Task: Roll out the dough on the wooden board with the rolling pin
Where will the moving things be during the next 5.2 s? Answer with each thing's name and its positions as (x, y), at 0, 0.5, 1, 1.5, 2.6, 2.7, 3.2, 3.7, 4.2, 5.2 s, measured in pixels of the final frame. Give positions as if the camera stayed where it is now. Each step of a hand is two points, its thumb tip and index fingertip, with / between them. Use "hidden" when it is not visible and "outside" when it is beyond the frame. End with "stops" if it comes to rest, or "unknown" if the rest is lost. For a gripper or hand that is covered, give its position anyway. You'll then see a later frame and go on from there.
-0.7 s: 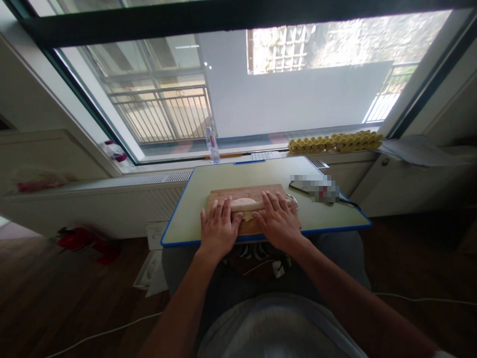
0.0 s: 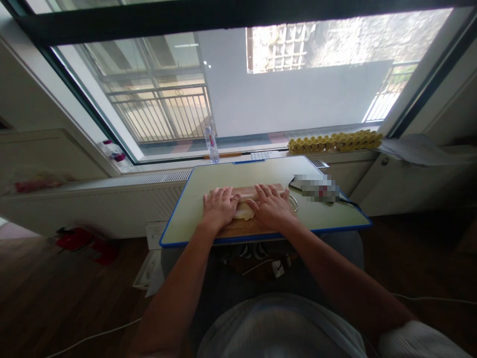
wooden rolling pin: (247, 197) (247, 207) (247, 196) (246, 206) (246, 198) (245, 198) (247, 206) (247, 204) stops
left hand: (237, 195)/(232, 189) (236, 217)/(229, 199) (238, 194)/(230, 187) (237, 217)/(228, 199) (238, 202)/(229, 191) (238, 200)/(229, 190) (238, 216)/(228, 200) (238, 212)/(229, 198) (239, 201)/(229, 190) (240, 209)/(231, 199)
right hand: (248, 200)/(256, 186) (255, 224)/(260, 204) (250, 198)/(255, 186) (254, 220)/(258, 201) (251, 202)/(256, 189) (251, 200)/(256, 188) (257, 212)/(263, 196) (257, 209)/(264, 194) (254, 197)/(262, 186) (256, 204)/(262, 193)

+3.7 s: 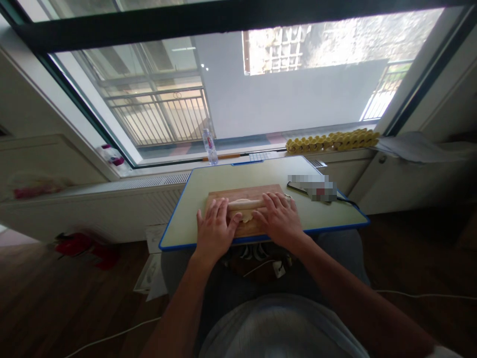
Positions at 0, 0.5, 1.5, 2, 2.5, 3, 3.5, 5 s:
wooden rolling pin: (245, 205) (245, 200) (246, 202) (245, 201) (245, 215) (245, 201) (246, 212) (250, 196)
left hand: (237, 213)/(227, 200) (238, 203)/(228, 192) (238, 210)/(230, 200) (235, 201)/(226, 193) (234, 218)/(226, 209) (234, 193)/(230, 190) (237, 219)/(227, 204) (240, 195)/(233, 189)
right hand: (255, 210)/(262, 195) (252, 198)/(260, 187) (255, 205)/(261, 194) (251, 200)/(256, 192) (256, 224)/(261, 206) (252, 191)/(259, 187) (257, 217)/(259, 204) (258, 199)/(261, 191)

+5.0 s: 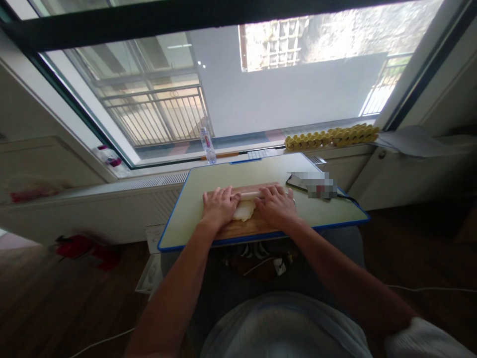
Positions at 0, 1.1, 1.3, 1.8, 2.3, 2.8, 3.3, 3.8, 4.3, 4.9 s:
wooden rolling pin: (248, 195) (246, 207) (245, 208) (247, 198) (247, 204) (248, 205) (247, 202) (248, 209) (246, 198) (247, 211)
left hand: (238, 194)/(231, 188) (240, 219)/(231, 201) (240, 222)/(230, 203) (241, 202)/(232, 192) (243, 216)/(231, 199) (241, 213)/(231, 199) (241, 207)/(232, 196) (243, 219)/(233, 204) (241, 201)/(232, 192) (244, 223)/(233, 206)
right hand: (257, 197)/(259, 190) (253, 222)/(255, 203) (255, 222)/(256, 203) (252, 202)/(259, 193) (258, 207)/(263, 195) (257, 210)/(263, 197) (252, 201)/(258, 192) (257, 218)/(263, 199) (251, 199)/(258, 187) (255, 224)/(259, 204)

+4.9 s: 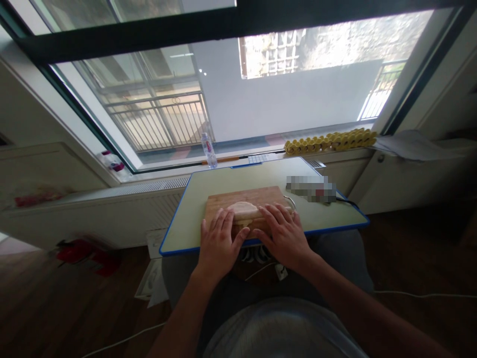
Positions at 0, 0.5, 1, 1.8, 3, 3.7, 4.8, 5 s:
wooden rolling pin: (247, 215) (245, 200) (249, 214) (249, 214) (248, 207) (249, 214) (249, 204) (250, 210)
left hand: (244, 227)/(234, 210) (242, 200)/(233, 196) (246, 224)/(236, 209) (247, 223)/(238, 209) (244, 209)/(236, 200) (242, 220)/(233, 205) (238, 205)/(234, 199) (240, 217)/(235, 205)
right hand: (255, 228)/(259, 208) (249, 197)/(256, 193) (258, 223)/(262, 204) (256, 221)/(261, 205) (253, 210)/(257, 202) (260, 222)/(264, 207) (255, 209)/(260, 197) (259, 218)/(262, 202)

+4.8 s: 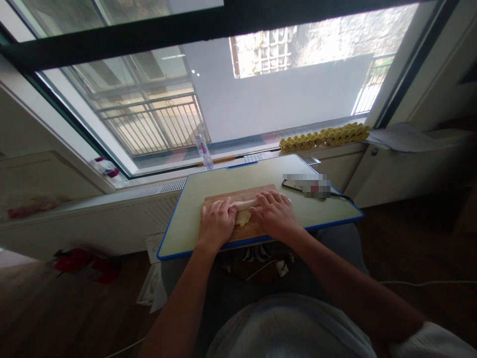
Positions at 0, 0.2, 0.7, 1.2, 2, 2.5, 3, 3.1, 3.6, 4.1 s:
wooden rolling pin: (245, 204) (247, 209) (244, 202) (245, 205) (245, 209) (246, 211) (248, 216) (248, 215) (248, 216) (248, 211)
left hand: (235, 205)/(231, 199) (237, 217)/(231, 206) (235, 201)/(230, 197) (238, 213)/(231, 202) (241, 220)/(232, 206) (244, 225)/(233, 208) (242, 235)/(233, 215) (242, 231)/(233, 212) (242, 233)/(233, 214) (245, 219)/(233, 204)
right hand: (252, 208)/(256, 196) (255, 217)/(258, 201) (245, 198)/(252, 189) (250, 208)/(255, 195) (252, 211)/(257, 197) (255, 216)/(259, 199) (261, 229)/(263, 207) (261, 224)/(262, 205) (261, 228)/(263, 207) (255, 214)/(260, 198)

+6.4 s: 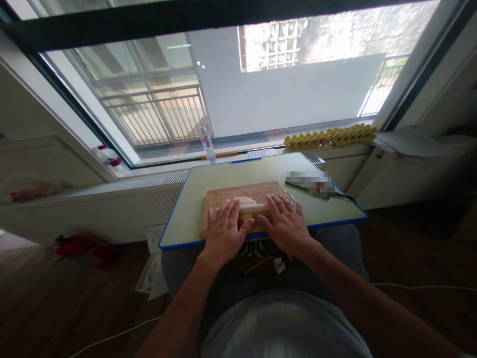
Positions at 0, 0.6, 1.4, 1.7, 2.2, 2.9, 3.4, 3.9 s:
wooden rolling pin: (253, 208) (250, 197) (250, 199) (249, 196) (247, 205) (245, 206) (244, 201) (241, 197)
left hand: (250, 219)/(240, 200) (249, 189)/(245, 188) (247, 201)/(238, 191) (248, 197)/(238, 190) (254, 220)/(237, 202) (255, 225)/(235, 204) (249, 214)/(229, 197) (234, 198)/(227, 191)
right hand: (261, 214)/(267, 197) (255, 190)/(261, 187) (254, 197)/(260, 186) (252, 191)/(257, 186) (250, 196)/(256, 185) (251, 199)/(254, 187) (245, 200)/(246, 187) (244, 190)/(247, 185)

